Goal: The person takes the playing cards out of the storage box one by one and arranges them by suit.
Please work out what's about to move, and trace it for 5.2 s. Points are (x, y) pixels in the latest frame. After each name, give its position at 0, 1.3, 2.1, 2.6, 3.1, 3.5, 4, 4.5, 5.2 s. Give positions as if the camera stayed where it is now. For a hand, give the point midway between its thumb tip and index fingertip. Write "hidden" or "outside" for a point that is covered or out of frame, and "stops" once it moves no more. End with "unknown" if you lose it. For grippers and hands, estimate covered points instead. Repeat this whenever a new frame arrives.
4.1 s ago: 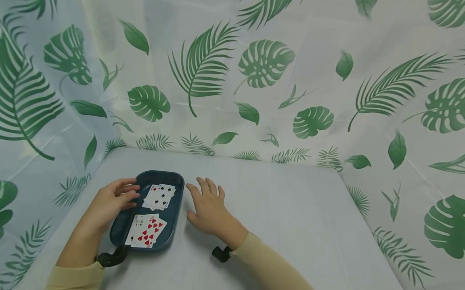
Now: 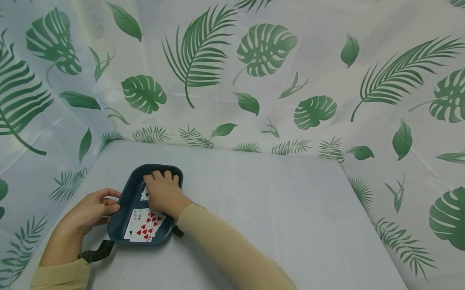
five of spades card: (149, 191) (156, 182) (179, 179) (191, 180) (198, 184) stops
right hand: (155, 189) (162, 179) (184, 176) (196, 177) (204, 181) (205, 182) (204, 184) (203, 184) (203, 180)

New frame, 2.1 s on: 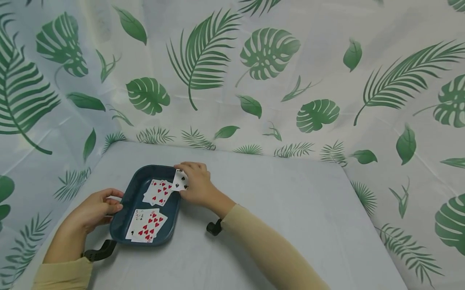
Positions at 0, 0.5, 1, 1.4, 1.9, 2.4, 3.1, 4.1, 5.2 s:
five of spades card: (181, 180) (193, 182) (200, 186) (201, 186) (200, 188) (200, 188) (201, 185) hidden (202, 186)
right hand: (186, 178) (198, 179) (206, 182) (207, 184) (206, 185) (205, 186) (205, 181) (182, 178) (153, 191)

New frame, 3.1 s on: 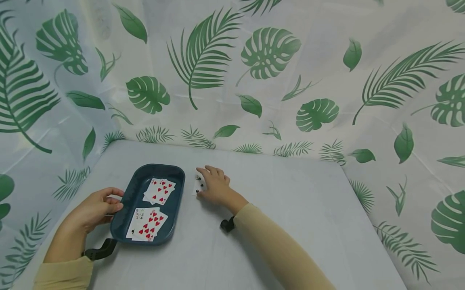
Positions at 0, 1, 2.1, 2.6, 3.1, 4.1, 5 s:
seven of hearts card: (162, 191) (162, 191) (162, 191) (162, 191) (162, 191) (155, 186) (151, 187)
right hand: (205, 180) (182, 177) (154, 191) (152, 190) (155, 190) (160, 194) (158, 194)

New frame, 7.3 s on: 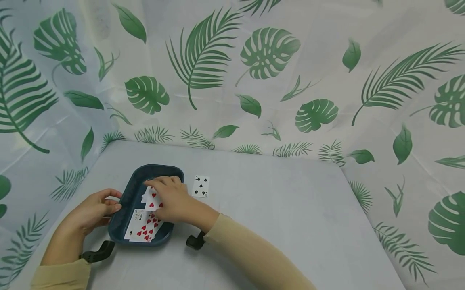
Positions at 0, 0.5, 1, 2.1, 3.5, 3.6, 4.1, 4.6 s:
seven of hearts card: (154, 199) (169, 198) (181, 196) (211, 193) (218, 188) stops
right hand: (158, 196) (174, 193) (187, 192) (217, 189) (224, 185) stops

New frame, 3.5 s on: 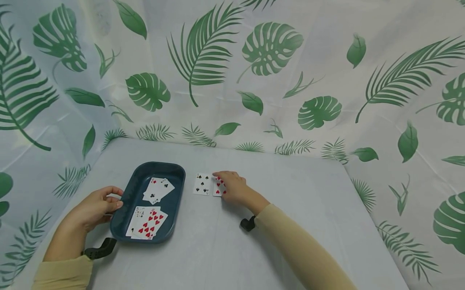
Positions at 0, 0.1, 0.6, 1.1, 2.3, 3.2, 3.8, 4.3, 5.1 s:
right hand: (226, 183) (226, 183) (225, 184) (225, 183) (197, 189) (166, 194) (155, 195) (151, 198) (148, 193)

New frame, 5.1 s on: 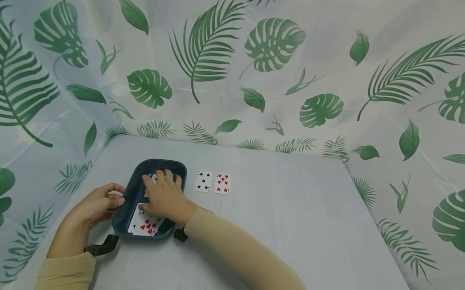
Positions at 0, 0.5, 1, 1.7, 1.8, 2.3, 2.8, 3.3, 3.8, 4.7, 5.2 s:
black clubs card: (153, 185) (152, 186) (152, 185) (151, 187) (151, 187) (149, 191) stops
right hand: (150, 190) (155, 188) (158, 190) (160, 190) (160, 190) (159, 193) (158, 192) (157, 193) (156, 193) (150, 188) (153, 191)

